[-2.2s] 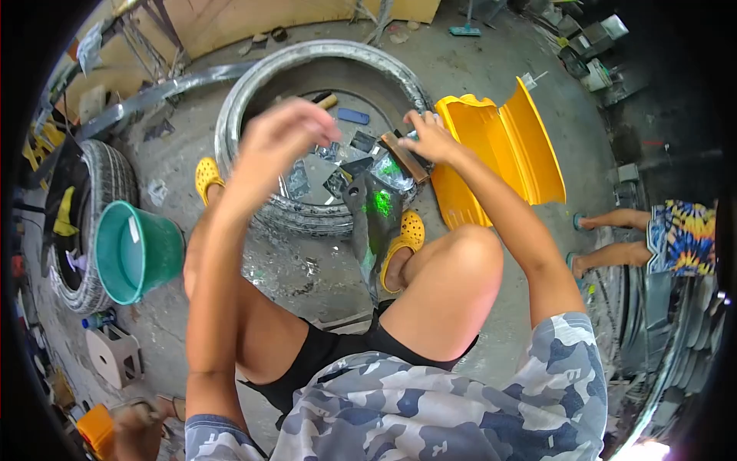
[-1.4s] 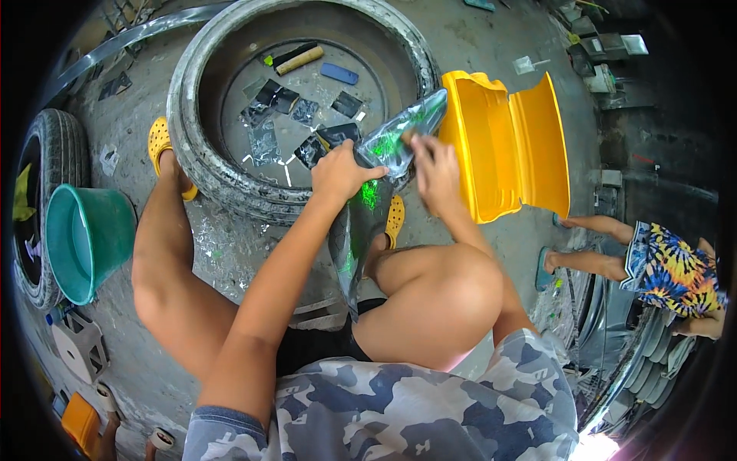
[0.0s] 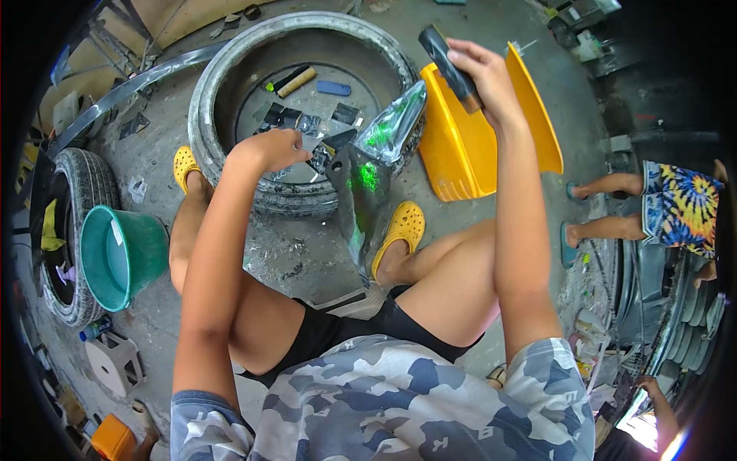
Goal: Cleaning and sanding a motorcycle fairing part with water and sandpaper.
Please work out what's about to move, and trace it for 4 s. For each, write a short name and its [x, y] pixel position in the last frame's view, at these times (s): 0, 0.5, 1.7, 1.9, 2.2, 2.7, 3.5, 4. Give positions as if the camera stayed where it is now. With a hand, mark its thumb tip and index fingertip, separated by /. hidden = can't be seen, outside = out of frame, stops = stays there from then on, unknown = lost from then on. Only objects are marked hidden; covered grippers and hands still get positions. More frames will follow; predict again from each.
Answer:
dark gray and green motorcycle fairing: [367, 174] [369, 174] [355, 175] [348, 172] stops
wooden sanding block wrapped in black sandpaper: [450, 69] [455, 62] [425, 58] [429, 54] [440, 60] [442, 63] stops
left hand: [311, 159]/[298, 150] [374, 160]/[345, 141] [354, 155]/[332, 136] [336, 145]/[328, 132] [329, 141]/[327, 134] [351, 153]/[335, 133] [339, 147]/[331, 133] [338, 147]/[328, 133]
right hand: [450, 55]/[444, 45] [458, 43]/[448, 36] [428, 52]/[429, 46] [432, 50]/[435, 43] [444, 53]/[446, 45] [445, 54]/[446, 46] stops

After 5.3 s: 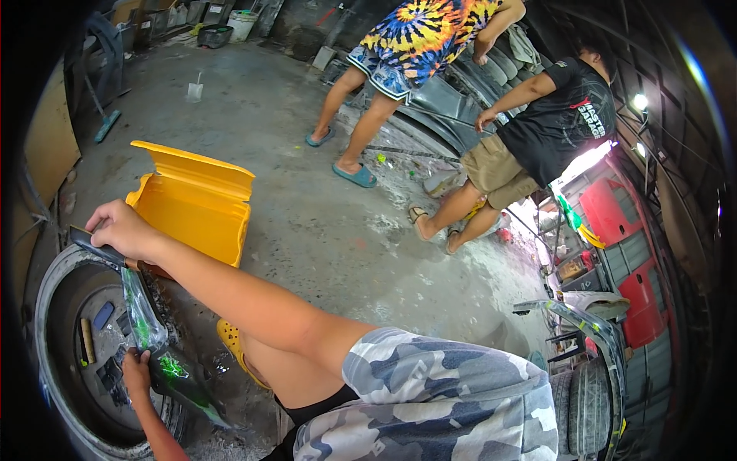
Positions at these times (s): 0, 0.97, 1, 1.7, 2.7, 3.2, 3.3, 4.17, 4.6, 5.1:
dark gray and green motorcycle fairing: [168, 363] [169, 363] [169, 364] [170, 364] [171, 355] [171, 355] [170, 355] [168, 352] stops
wooden sanding block wrapped in black sandpaper: [103, 249] [103, 250] [103, 250] [106, 247] [123, 226] [131, 216] [128, 217] [192, 213] [187, 206] [182, 197]
left hand: [145, 353]/[134, 350] [145, 352]/[134, 349] [145, 352]/[134, 349] [145, 352]/[133, 348] [149, 345]/[143, 352] [152, 342]/[142, 350] [151, 341]/[141, 351] [181, 347]/[135, 346] [181, 339]/[136, 337] [179, 347]/[138, 354]
right hand: [93, 244]/[89, 233] [94, 245]/[91, 233] [94, 245]/[91, 233] [97, 241]/[94, 230] [108, 213]/[103, 210] [119, 204]/[115, 201] [117, 204]/[112, 201] [183, 207]/[182, 205] [216, 225]/[215, 226] [178, 202]/[174, 191]

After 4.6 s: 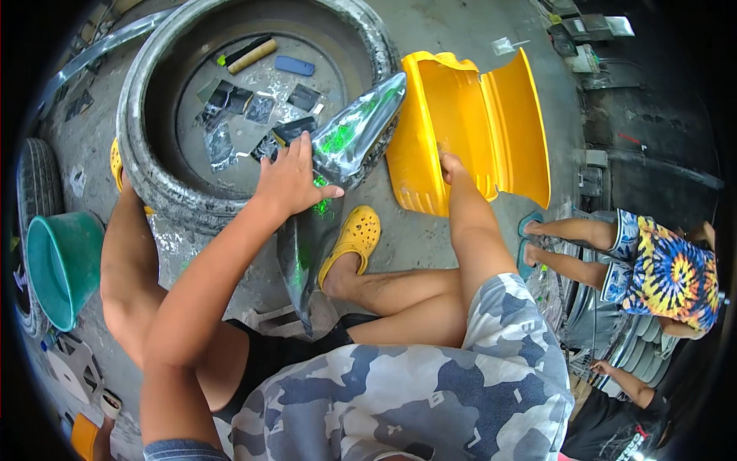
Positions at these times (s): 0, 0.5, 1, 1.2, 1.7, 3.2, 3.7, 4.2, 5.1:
dark gray and green motorcycle fairing: [321, 184] [313, 179] [315, 179] [313, 177] [312, 183] [310, 173] [311, 174] [312, 169] [310, 166]
wooden sanding block wrapped in black sandpaper: [458, 128] [468, 122] [341, 166] [321, 158] [306, 146] [310, 135] [373, 139] [369, 145] [369, 143]
left hand: [339, 195]/[300, 132] [327, 196]/[278, 141] [323, 194]/[278, 155] [325, 194]/[281, 156] [319, 188]/[280, 156] [316, 177]/[277, 147] [323, 174]/[288, 129] [322, 141]/[294, 123] [317, 138]/[293, 116]
right hand: [433, 153]/[431, 152] [462, 119]/[468, 109] [347, 183]/[335, 162] [330, 174]/[316, 154] [322, 167]/[306, 145] [325, 151]/[311, 132] [371, 135]/[376, 109] [370, 138]/[367, 116] [376, 135]/[365, 105]

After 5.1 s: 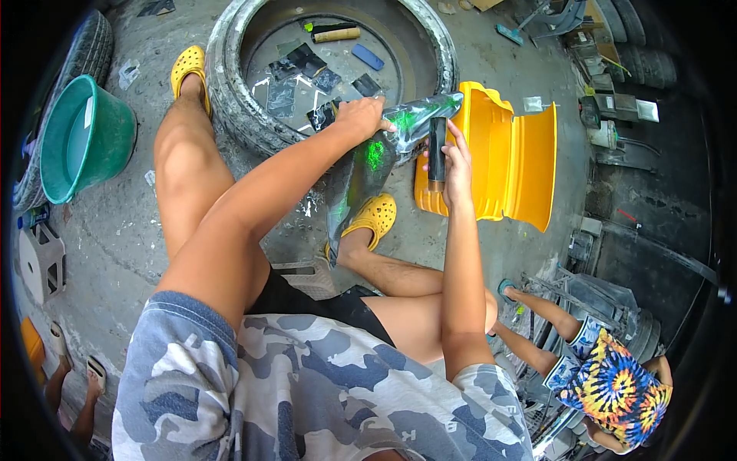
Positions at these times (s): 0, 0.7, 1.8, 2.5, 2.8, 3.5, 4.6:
dark gray and green motorcycle fairing: [375, 150] [384, 148] [391, 117] [351, 82] [344, 77] [364, 85] [378, 107]
wooden sanding block wrapped in black sandpaper: [436, 153] [431, 140] [432, 129] [407, 126] [387, 114] [392, 127] [460, 119]
left hand: [393, 130]/[378, 102] [379, 196]/[376, 122] [366, 132]/[356, 74] [308, 81]/[356, 43] [305, 55]/[340, 26] [341, 48]/[327, 8] [321, 152]/[351, 88]
right hand: [446, 149]/[445, 122] [439, 135]/[438, 112] [436, 117]/[439, 95] [414, 102]/[414, 75] [399, 107]/[399, 81] [408, 119]/[410, 102] [475, 116]/[476, 105]

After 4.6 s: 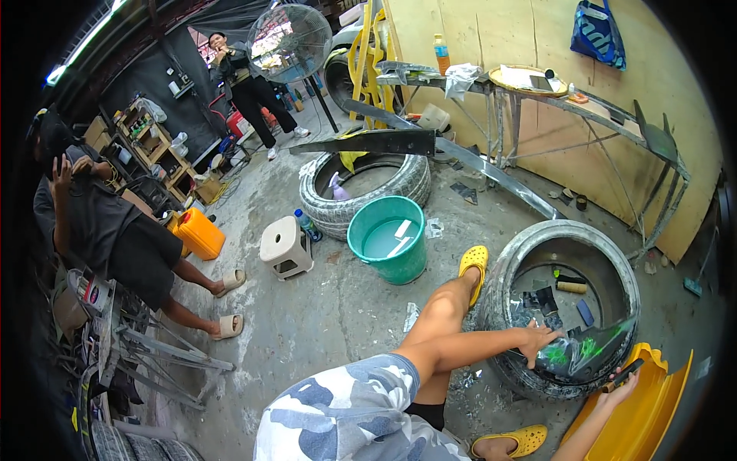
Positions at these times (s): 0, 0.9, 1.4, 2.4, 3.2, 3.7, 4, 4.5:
dark gray and green motorcycle fairing: [572, 353] [558, 362] [562, 366] [570, 374] [549, 354] [556, 356] stops
wooden sanding block wrapped in black sandpaper: [622, 376] [601, 370] [591, 367] [594, 372] [579, 351] [584, 350] [582, 347] [579, 361]
left hand: [524, 370]/[563, 333] [519, 367]/[554, 344] [545, 383]/[558, 344] [549, 386]/[566, 355] [547, 351]/[550, 335] [551, 363]/[557, 333] [557, 358]/[558, 337] [561, 356]/[562, 339]
right hand: [632, 373]/[637, 363] [612, 364]/[618, 352] [602, 360]/[609, 347] [602, 365]/[607, 357] [581, 349]/[590, 341] [582, 351]/[593, 343] [580, 347]/[593, 339] [582, 361]/[590, 352]

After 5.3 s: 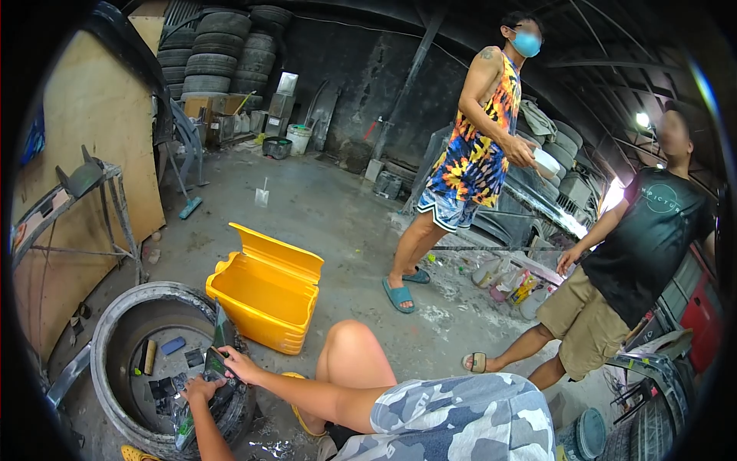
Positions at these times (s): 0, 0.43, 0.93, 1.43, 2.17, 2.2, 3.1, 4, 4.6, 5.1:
wooden sanding block wrapped in black sandpaper: [221, 360] [220, 359] [219, 360] [219, 360] [219, 358] [219, 359] [217, 358] [231, 361] [209, 366] [203, 363]
left hand: [223, 382]/[198, 376] [215, 379]/[199, 377] [219, 381]/[199, 378] [220, 384]/[198, 379] [216, 381]/[198, 377] [216, 381]/[198, 377] [213, 383]/[194, 377] [227, 408]/[187, 385] [219, 396]/[183, 384] [194, 376]/[188, 387]
right hand: [223, 360]/[216, 349] [222, 360]/[216, 349] [221, 361]/[216, 350] [220, 362]/[215, 351] [220, 361]/[214, 349] [220, 361]/[214, 349] [218, 363]/[213, 350] [227, 355]/[220, 345] [213, 375]/[205, 354] [209, 369]/[200, 357]

